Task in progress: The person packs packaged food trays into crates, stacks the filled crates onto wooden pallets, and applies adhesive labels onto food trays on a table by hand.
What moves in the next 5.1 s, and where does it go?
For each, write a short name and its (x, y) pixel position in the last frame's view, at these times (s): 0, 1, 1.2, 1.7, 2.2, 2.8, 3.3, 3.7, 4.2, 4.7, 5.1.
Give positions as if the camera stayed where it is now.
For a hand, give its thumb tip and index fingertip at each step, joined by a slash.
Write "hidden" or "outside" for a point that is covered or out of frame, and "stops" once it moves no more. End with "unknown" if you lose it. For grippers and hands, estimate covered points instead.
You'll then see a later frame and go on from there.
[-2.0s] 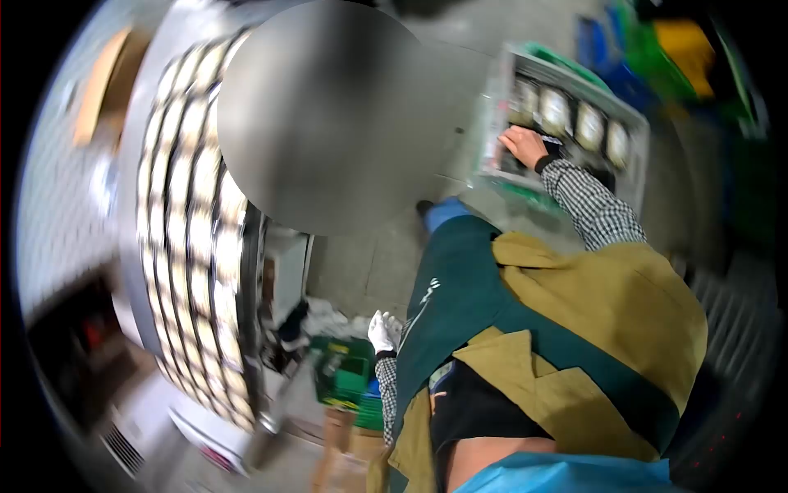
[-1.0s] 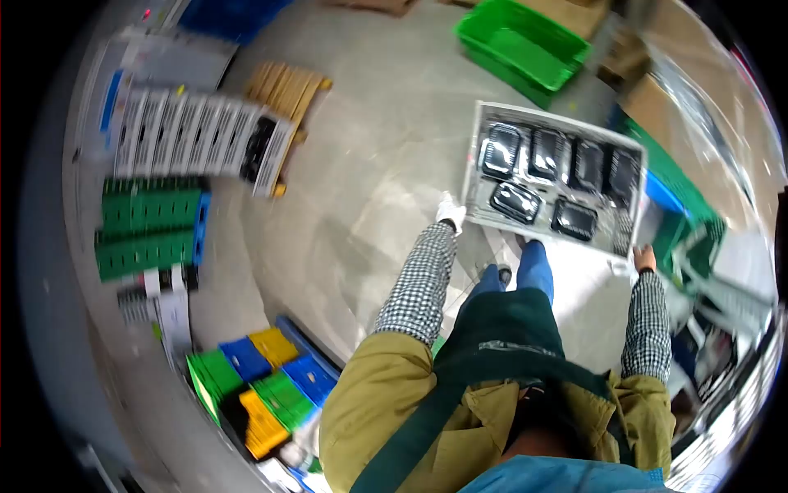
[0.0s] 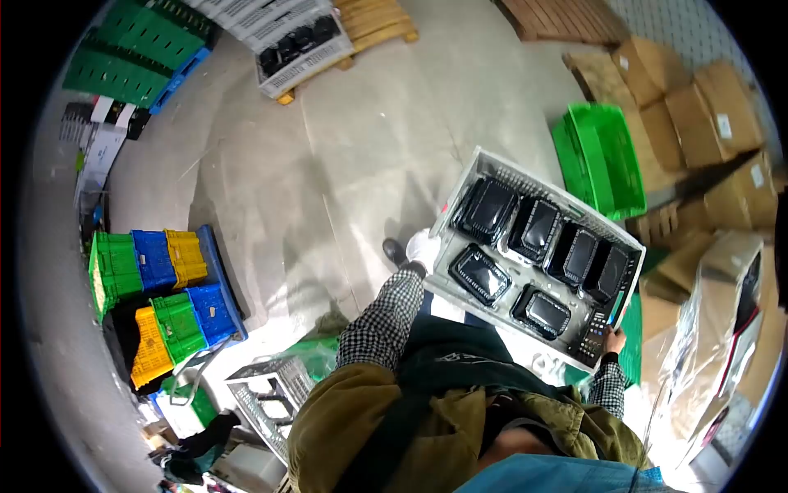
gray crate of black trays: (537, 256) (292, 39) (289, 31) (306, 26) (323, 35) (318, 56) (328, 37) (333, 34) (331, 32) (334, 27) (580, 203)
left hand: (436, 238)/(434, 236) (239, 85)/(240, 87) (244, 74)/(245, 76) (261, 72)/(260, 76) (265, 91)/(268, 95) (268, 82)/(271, 84) (275, 91)/(279, 92) (277, 85)/(282, 86) (276, 83)/(280, 85) (280, 74)/(283, 74) (289, 63)/(282, 77)
right hand: (608, 329)/(610, 330) (377, 15)/(384, 17) (356, 8)/(360, 9) (348, 13)/(357, 7) (348, 36)/(356, 40) (384, 36)/(384, 43) (369, 20)/(369, 34) (372, 18)/(374, 33) (369, 19)/(372, 32) (369, 17)/(371, 31) (409, 69)/(409, 76)

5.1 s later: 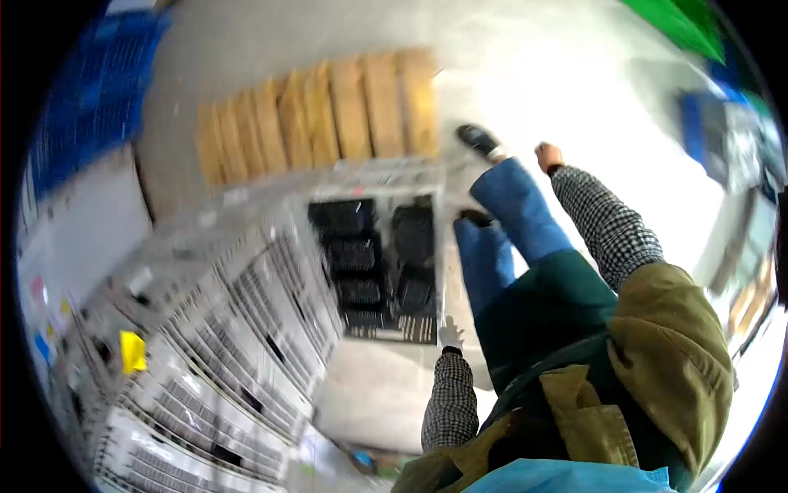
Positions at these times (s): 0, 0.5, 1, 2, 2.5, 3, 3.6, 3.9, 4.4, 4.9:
empty gray folding crate: (733, 142) (733, 142) (733, 142) (736, 119) (740, 119) (739, 119) (745, 124) stops
left hand: (442, 317)/(452, 321) (516, 237)/(502, 231) (728, 167)/(721, 152) (735, 111)/(736, 93) unknown
right hand: (532, 148)/(537, 151) (663, 257)/(659, 255) (744, 218)/(740, 218) (754, 143)/(754, 144) (745, 121)/(746, 119) unknown

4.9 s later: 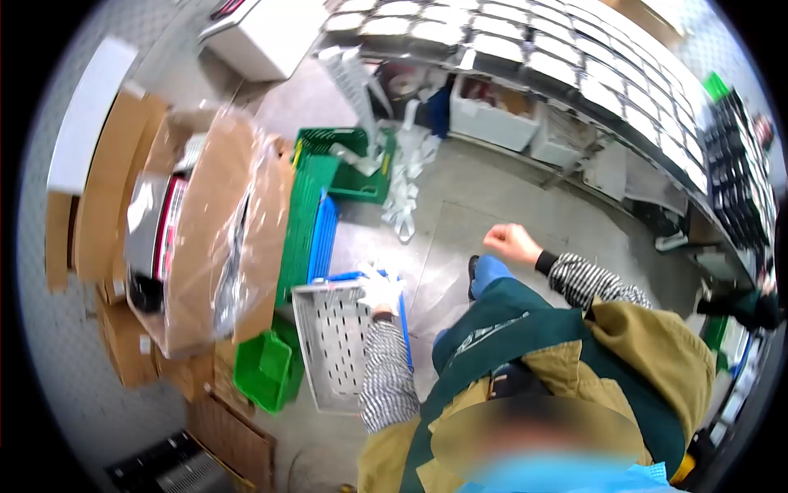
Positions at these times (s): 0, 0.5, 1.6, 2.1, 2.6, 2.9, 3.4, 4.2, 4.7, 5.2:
strip of white adhesive labels: (351, 86) (351, 86) (357, 6) (650, 128) (651, 127) (656, 126) (675, 151) (670, 146) (675, 133) (669, 138)
left hand: (395, 281)/(377, 270) (361, 134)/(354, 127) outside (669, 116)/(666, 115) (672, 117)/(670, 120) (676, 117)/(674, 120) (689, 137)/(687, 138) (682, 139)/(681, 137) (686, 127)/(685, 125) (683, 126)/(681, 122)
right hand: (487, 243)/(489, 242) (540, 157)/(541, 162) (538, 85)/(534, 87) (679, 122)/(670, 115) (689, 168)/(690, 175) (677, 165)/(680, 168) (691, 139)/(687, 138) (680, 143)/(680, 146) (694, 130)/(688, 127) (673, 119)/(673, 126)

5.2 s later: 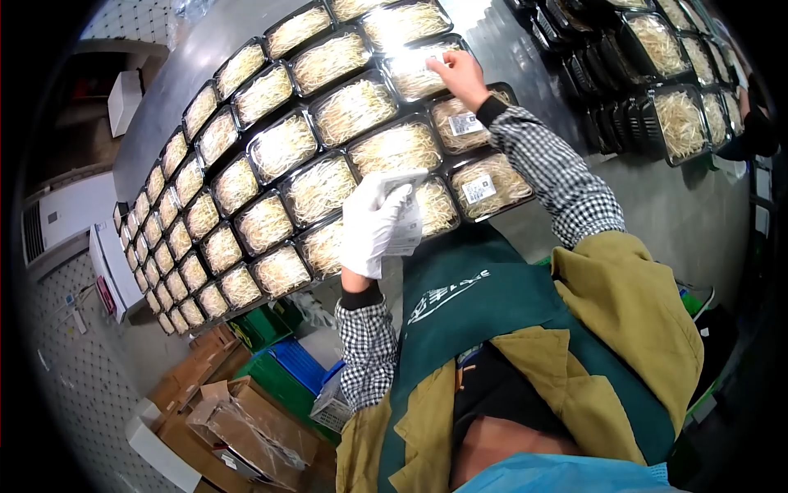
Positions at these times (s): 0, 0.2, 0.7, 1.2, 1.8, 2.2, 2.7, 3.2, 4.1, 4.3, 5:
strip of white adhesive labels: (404, 222) (379, 198) (389, 161) (350, 180) (354, 173) (326, 200) (335, 290) (339, 315) (340, 238) (322, 257) (308, 218)
left hand: (405, 190)/(400, 171) (373, 172)/(354, 142) (376, 132)/(378, 137) (330, 149)/(329, 135) (337, 145)/(336, 137) (299, 180)/(301, 174) (312, 274)/(312, 263) (324, 307)/(325, 301) (328, 221)/(329, 216) (312, 231)/(314, 219) (285, 197)/(291, 199)
right hand: (428, 67)/(442, 70) (415, 70)/(433, 60) (386, 111)/(379, 110) (390, 20)/(399, 6) outside outside (389, 187)/(396, 183) (357, 299)/(352, 291) (338, 209)/(338, 210) (336, 112)/(349, 107) (287, 147)/(293, 149)

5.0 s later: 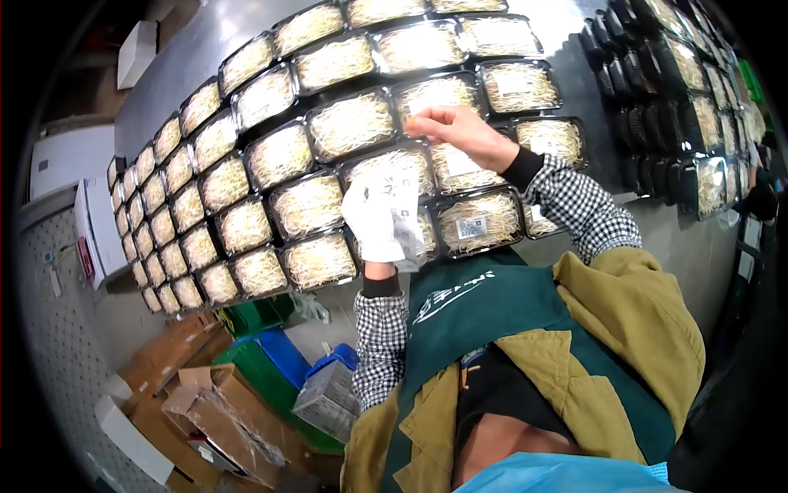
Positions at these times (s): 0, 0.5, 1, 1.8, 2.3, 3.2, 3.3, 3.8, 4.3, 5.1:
strip of white adhesive labels: (404, 210) (385, 229) (390, 194) (343, 218) (307, 385) (309, 340) (302, 330) (313, 289) (307, 254) (289, 223)
left hand: (378, 181)/(385, 185) (363, 197)/(360, 187) (360, 147)/(364, 152) (312, 197)/(316, 196) (258, 386)/(239, 366) (296, 326)/(292, 313) (289, 313)/(287, 302) (301, 268)/(300, 253) (287, 223)/(289, 219) (271, 196)/(275, 195)
right hand: (414, 127)/(408, 130) (400, 41)/(413, 35) (379, 139)/(384, 151) (330, 145)/(334, 152) (378, 255)/(391, 247) (372, 186)/(381, 170) (383, 179)/(385, 165) (328, 136)/(341, 128) (285, 221)/(290, 211) (275, 192)/(283, 189)

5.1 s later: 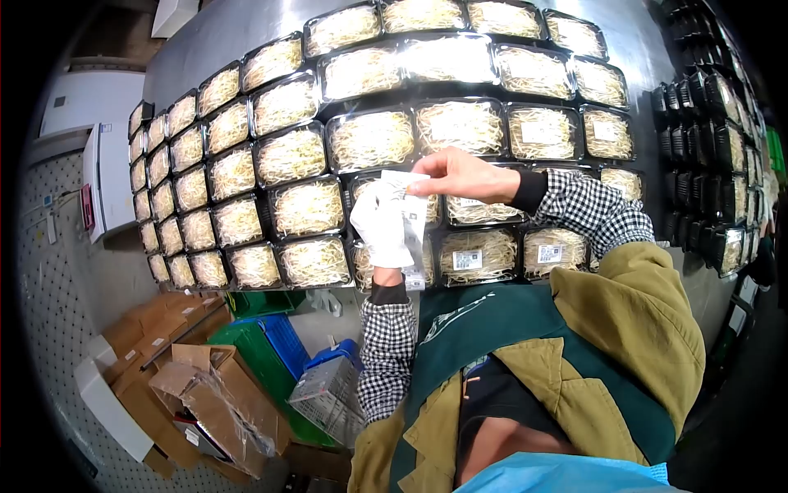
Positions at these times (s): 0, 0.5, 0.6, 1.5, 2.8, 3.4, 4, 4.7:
strip of white adhesive labels: (411, 222) (380, 243) (377, 245) (289, 383) (341, 291) (325, 285) (322, 280) (327, 258)
black tray of bean sprouts: (362, 71) (362, 71) (362, 71) (362, 71) (362, 71) (362, 71) (337, 72) (341, 84)
left hand: (390, 186)/(391, 185) (372, 229)/(358, 209) (356, 224)/(345, 207) (257, 380)/(247, 361) (334, 276)/(336, 269) (314, 280)/(312, 266) (306, 258)/(308, 249) (317, 236)/(315, 219)
right hand: (415, 186)/(410, 182) (413, 14)/(413, 5) (425, 7)/(432, 0) (370, 272)/(378, 264) (350, 164)/(363, 157) (381, 48)/(388, 40) (336, 100)/(335, 108) (327, 85)/(340, 81)

